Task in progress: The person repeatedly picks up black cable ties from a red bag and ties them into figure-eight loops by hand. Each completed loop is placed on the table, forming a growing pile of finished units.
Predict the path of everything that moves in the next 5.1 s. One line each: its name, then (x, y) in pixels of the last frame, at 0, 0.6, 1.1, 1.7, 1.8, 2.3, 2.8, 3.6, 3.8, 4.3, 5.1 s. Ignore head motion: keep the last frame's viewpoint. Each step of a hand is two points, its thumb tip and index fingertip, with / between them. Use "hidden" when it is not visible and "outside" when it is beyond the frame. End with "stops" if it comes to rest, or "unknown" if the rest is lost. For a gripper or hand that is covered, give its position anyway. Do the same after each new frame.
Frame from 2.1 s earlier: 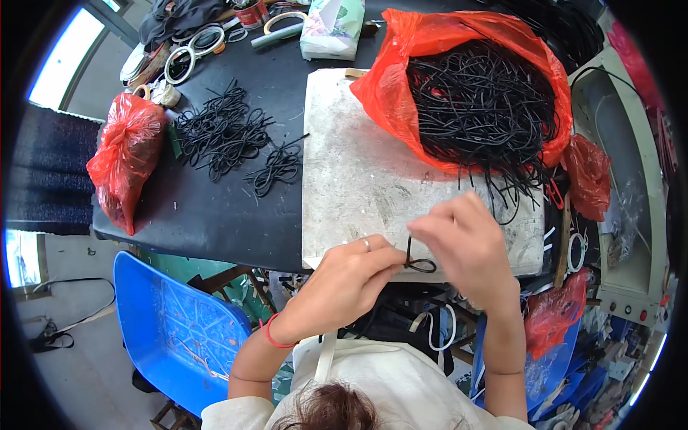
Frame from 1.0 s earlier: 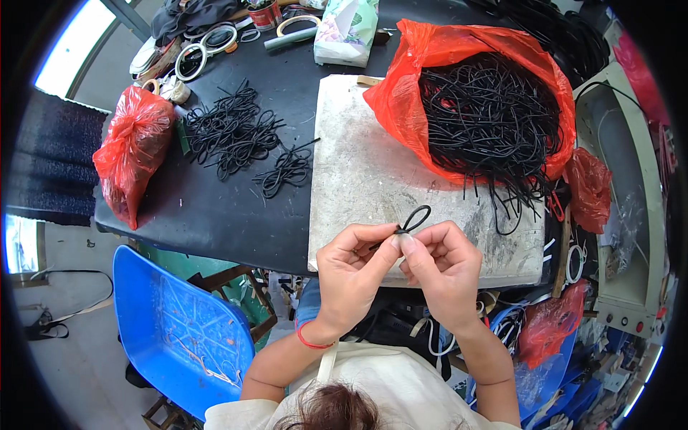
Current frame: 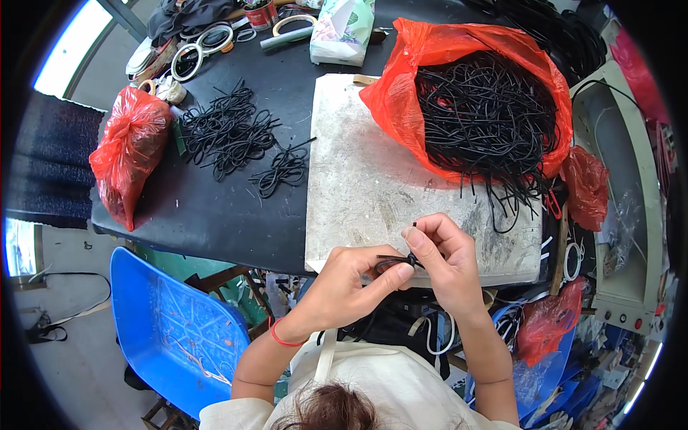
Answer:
black cord: (409, 259) (422, 249) (407, 243) (403, 231) (394, 230) (409, 265) (406, 238) (420, 241) (407, 236) (407, 236) (444, 221)
left hand: (408, 269)/(406, 267) (409, 266)/(415, 260) (397, 249)/(398, 245) (392, 227)/(400, 225) (388, 230)/(396, 226) (406, 262)/(410, 269) (395, 242)/(398, 235) (409, 256)/(408, 248) (374, 248)/(367, 232) (397, 245)/(402, 228) (440, 253)/(457, 236)
right hand: (412, 234)/(412, 235) (430, 213)/(430, 217) (416, 253)/(411, 243) (411, 256)/(403, 244) (418, 258)/(412, 248) (421, 234)/(410, 239) (425, 234)/(419, 245) (429, 218)/(432, 237) (427, 224)/(438, 226) (430, 255)/(435, 243) (478, 248)/(480, 235)

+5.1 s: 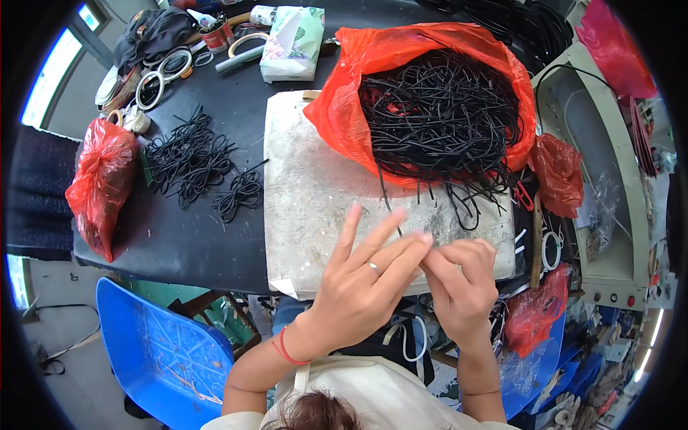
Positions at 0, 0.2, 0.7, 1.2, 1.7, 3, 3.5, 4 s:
black cord: (399, 231) (403, 259) (384, 244) (362, 258) (338, 224) (310, 248) (346, 250) (359, 253)
left hand: (398, 264)/(412, 245) (374, 278)/(379, 264) (337, 270)/(349, 276) (333, 273)/(347, 276) (334, 241)/(344, 231) (304, 230)/(322, 229) (343, 257)/(353, 256) (346, 271)/(356, 250)
right hand: (439, 254)/(438, 242) (436, 260)/(439, 239) (436, 228)/(434, 212) (388, 255)/(380, 237) (361, 243)/(351, 222) (372, 256)/(370, 246) (362, 258)/(358, 245) (378, 258)/(375, 249)

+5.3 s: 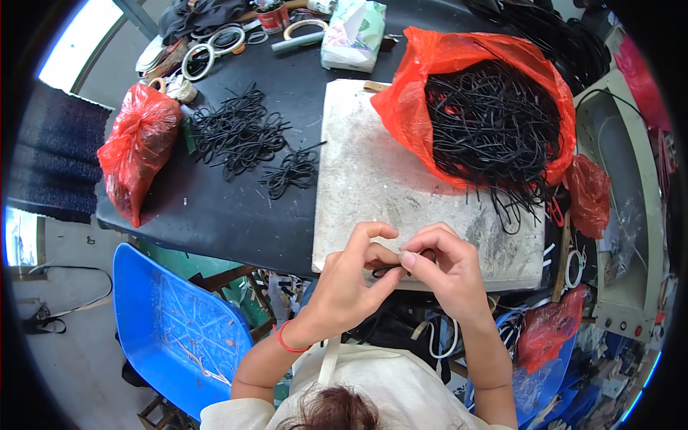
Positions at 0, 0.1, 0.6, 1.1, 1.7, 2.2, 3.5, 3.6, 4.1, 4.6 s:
black cord: (403, 261) (408, 265) (408, 262) (425, 257) (418, 249) (427, 253) (408, 245) (413, 237) (416, 262) (420, 271)
left hand: (397, 270)/(390, 233) (399, 274)/(392, 232) (408, 271)/(406, 262) (415, 273)/(413, 272) (414, 258)/(416, 257) (419, 268)/(416, 264) (401, 250)/(405, 250) (404, 245)/(410, 238) (412, 256)/(421, 261) (420, 269)/(427, 272)
right hand: (408, 255)/(409, 250) (412, 243)/(410, 240) (419, 242)/(417, 253) (433, 223)/(435, 242) (430, 240)/(426, 251) (429, 231)/(434, 252) (424, 266)/(412, 252) (422, 261)/(412, 247) (429, 239)/(416, 238) (429, 236)/(417, 253)

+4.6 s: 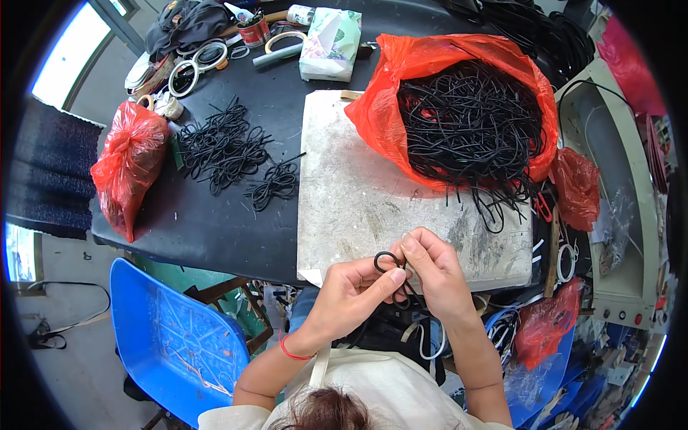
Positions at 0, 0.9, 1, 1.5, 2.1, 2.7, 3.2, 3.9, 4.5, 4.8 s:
black cord: (400, 275) (394, 248) (395, 249) (397, 258) (404, 248) (415, 243) (415, 244) (405, 246) (258, 199) (258, 199)
left hand: (400, 273)/(408, 276) (389, 257)/(391, 254) (388, 257)/(391, 255) (393, 265)/(394, 264) (392, 264)/(386, 255) (399, 255)/(407, 240) (402, 259)/(407, 241) (383, 265)/(387, 250) (362, 264)/(363, 250) (348, 259)/(353, 249)
right hand: (407, 240)/(397, 257) (405, 253)/(401, 252) (403, 259)/(398, 253) (407, 254)/(400, 256) (410, 233)/(423, 252) (416, 261)/(426, 254) (415, 261)/(425, 260) (417, 269)/(424, 258) (428, 271)/(433, 261) (438, 269)/(441, 261)

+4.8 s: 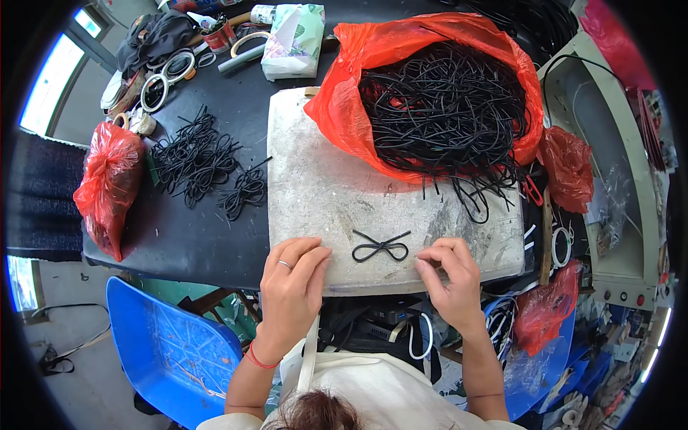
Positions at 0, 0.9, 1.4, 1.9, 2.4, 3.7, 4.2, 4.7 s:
black cord: (476, 211) (478, 207) (442, 254) (374, 221) (368, 238) (377, 257) (367, 251) (375, 256)
left hand: (324, 263)/(327, 252) (238, 201)/(234, 187) (386, 279)/(393, 264) (362, 249)/(369, 240) (360, 248)/(369, 237) (365, 265)/(377, 248) (359, 256)/(361, 240) (367, 267)/(353, 243)
right hand: (421, 266)/(424, 258) (468, 208)/(473, 196) (416, 273)/(411, 259) (393, 247)/(393, 229) (383, 254)/(379, 243) (391, 258)/(385, 248) (379, 277)/(373, 268) (378, 252)/(384, 249)

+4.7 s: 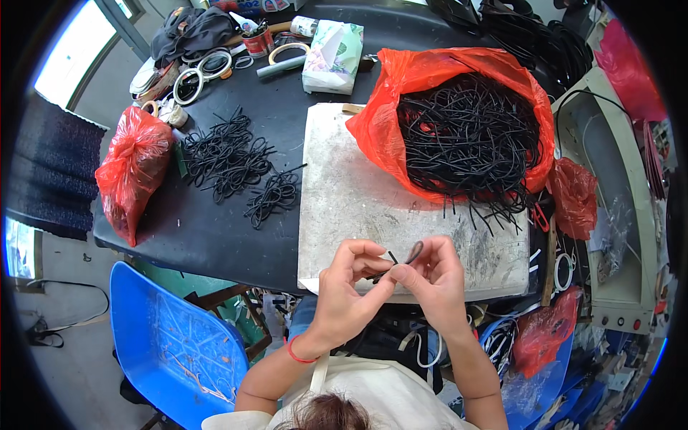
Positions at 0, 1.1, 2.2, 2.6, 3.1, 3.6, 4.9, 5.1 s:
left hand: (390, 275)/(379, 251) (393, 276)/(400, 274) (393, 270)/(397, 265) (391, 263)/(394, 262) (392, 257)/(403, 254) (401, 270)/(407, 276) (392, 277)/(400, 269) (392, 277)/(401, 270)
right hand: (402, 262)/(406, 259) (431, 236)/(421, 246) (407, 265)/(405, 263) (408, 269)/(400, 262) (419, 250)/(417, 243) (418, 247)/(408, 258) (418, 248)/(412, 270) (418, 248)/(411, 270)

